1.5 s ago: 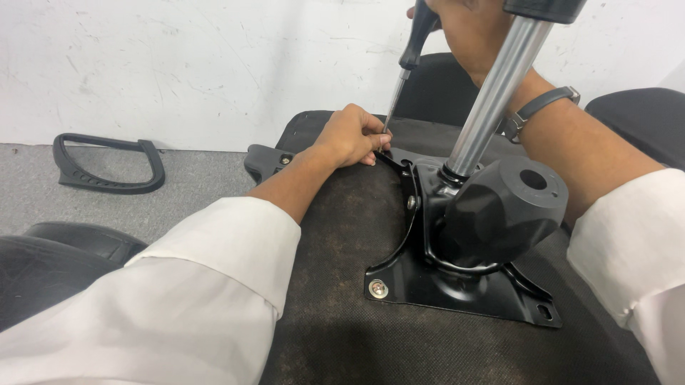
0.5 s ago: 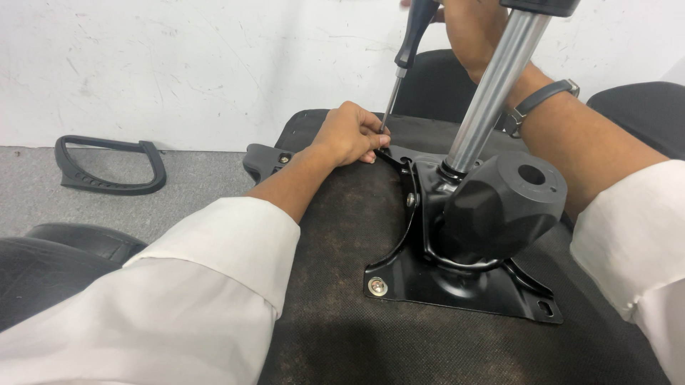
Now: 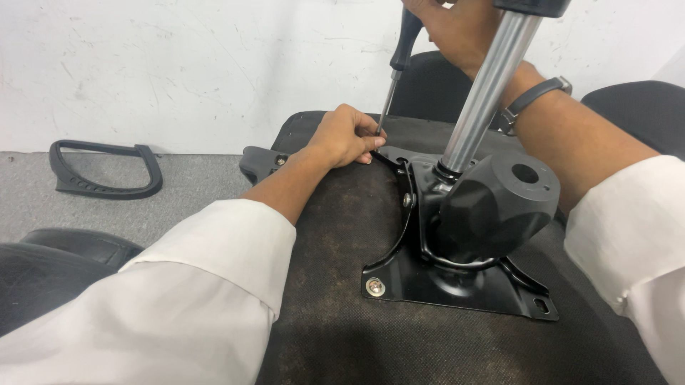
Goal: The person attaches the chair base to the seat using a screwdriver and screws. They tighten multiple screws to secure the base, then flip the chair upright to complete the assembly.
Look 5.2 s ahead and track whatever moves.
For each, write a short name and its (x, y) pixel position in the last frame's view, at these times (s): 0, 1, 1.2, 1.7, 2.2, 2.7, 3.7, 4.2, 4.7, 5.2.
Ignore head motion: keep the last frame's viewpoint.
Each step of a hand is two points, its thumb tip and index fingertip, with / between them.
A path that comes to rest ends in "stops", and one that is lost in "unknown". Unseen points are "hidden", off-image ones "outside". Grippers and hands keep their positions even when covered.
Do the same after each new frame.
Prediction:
black-handled screwdriver: (401, 58) (402, 63) (398, 59) (401, 59) (399, 60) (399, 61) (399, 62) (393, 61) (388, 59) (387, 60)
left hand: (382, 143)/(381, 138) (381, 138)/(376, 135) (381, 139)/(376, 137) (383, 134)/(374, 136) (385, 134)/(378, 135) (387, 131)/(381, 127) (388, 117)/(386, 114) (390, 110)/(391, 113) (389, 113)/(385, 117) (385, 110)/(386, 116)
right hand: outside/(422, 4) (408, 0)/(415, 7) (405, 5)/(412, 7) outside/(415, 14) outside/(414, 6) (410, 3)/(412, 9) (402, 9)/(409, 14) (392, 28)/(399, 18) (381, 53)/(391, 15) (381, 67)/(387, 49)

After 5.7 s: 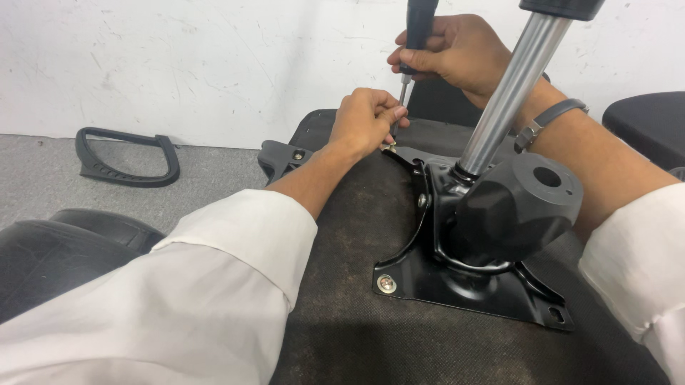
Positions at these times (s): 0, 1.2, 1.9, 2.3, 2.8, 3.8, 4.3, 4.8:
right hand: (402, 56)/(402, 42) (409, 53)/(421, 46) (407, 57)/(414, 36) (408, 56)/(409, 26) (409, 61)/(406, 34) (404, 61)/(402, 37) (410, 55)/(407, 31) (409, 56)/(406, 29)

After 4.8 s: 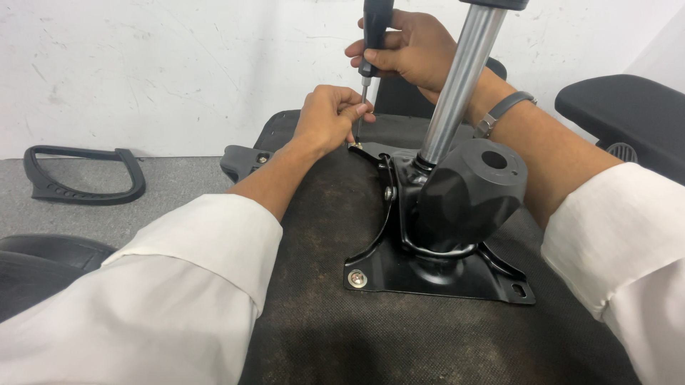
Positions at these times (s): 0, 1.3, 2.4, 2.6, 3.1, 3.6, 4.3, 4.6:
left hand: (371, 106)/(369, 109) (370, 113)/(361, 110) (368, 111)/(364, 116) (371, 112)/(364, 112) (372, 114)/(365, 115) (369, 115)/(368, 119) (370, 118)/(368, 126) (368, 117)/(371, 129)
right hand: (364, 52)/(360, 26) (366, 63)/(373, 50) (366, 56)/(365, 37) (368, 62)/(379, 51) (368, 62)/(384, 54) (372, 55)/(376, 41) (372, 64)/(381, 41) (368, 61)/(374, 38)

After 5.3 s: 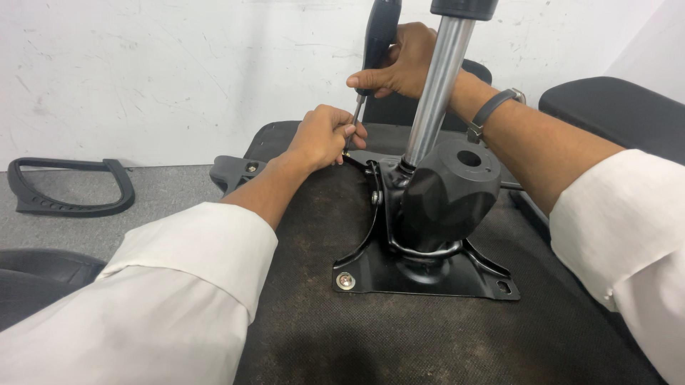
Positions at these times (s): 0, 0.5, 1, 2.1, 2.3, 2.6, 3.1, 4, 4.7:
black-handled screwdriver: (367, 80) (356, 79) (351, 82) (621, 132) outside outside outside hidden outside
short metal screw: (342, 157) (341, 156) (347, 158) (357, 158) (357, 158) (357, 158) hidden hidden hidden
left hand: (353, 126)/(361, 138) (353, 129)/(348, 134) (351, 130)/(348, 138) outside/(493, 31) outside outside outside outside outside/(679, 227)
right hand: (350, 77)/(376, 61) (349, 73)/(359, 60) (353, 78)/(356, 67) (575, 143)/(583, 122) (657, 217)/(678, 200) outside outside outside outside

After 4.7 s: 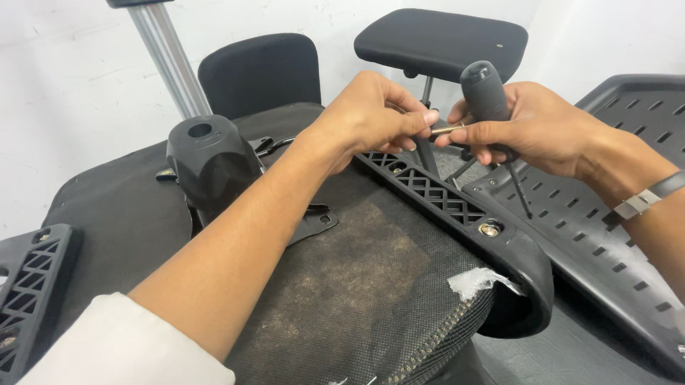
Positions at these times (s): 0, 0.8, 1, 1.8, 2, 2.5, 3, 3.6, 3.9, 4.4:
black-handled screwdriver: (498, 134) (503, 156) (540, 234) (554, 258) (557, 264) (381, 155) (358, 195) (362, 193) (363, 198) (364, 199)
long metal screw: (446, 129) (449, 153) hidden hidden hidden hidden hidden hidden hidden hidden
short metal screw: hidden hidden hidden hidden hidden (348, 175) (330, 224) (334, 222) hidden hidden
left hand: (432, 120)/(424, 122) (438, 150)/(433, 146) (489, 170)/(486, 168) (574, 203)/(572, 202) (537, 145)/(535, 145) (335, 64)/(354, 49) (342, 66)/(342, 73) (260, 88)/(288, 87) (252, 168)/(267, 183) (336, 229)/(328, 213)
right hand: (461, 136)/(455, 127) (459, 158)/(463, 154) (502, 233)/(509, 227) (514, 314)/(519, 305) (510, 249)/(520, 250) (359, 186)/(351, 166) (351, 222)/(333, 198) stops

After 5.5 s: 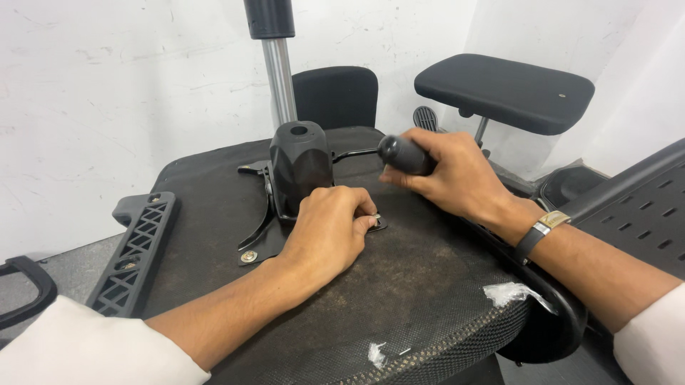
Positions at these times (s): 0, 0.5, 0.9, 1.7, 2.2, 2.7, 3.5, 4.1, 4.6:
black-handled screwdriver: (420, 160) (411, 87) (401, 111) (395, 112) (392, 117) (382, 123) (393, 122) (381, 120) (381, 123)
left hand: (372, 219)/(371, 216) (371, 215)/(367, 220) (372, 216)/(368, 218) (370, 213)/(369, 218) (383, 204)/(375, 206) (388, 190)/(381, 193) (384, 190)/(376, 196) (379, 192)/(380, 199) (382, 195)/(382, 195)
right hand: (386, 182)/(389, 159) (400, 57)/(403, 41) (394, 78)/(393, 76) (380, 92)/(391, 67) (375, 97)/(385, 69) (374, 124)/(377, 101) (378, 125)/(368, 113) (375, 125)/(366, 112) (383, 130)/(369, 102)

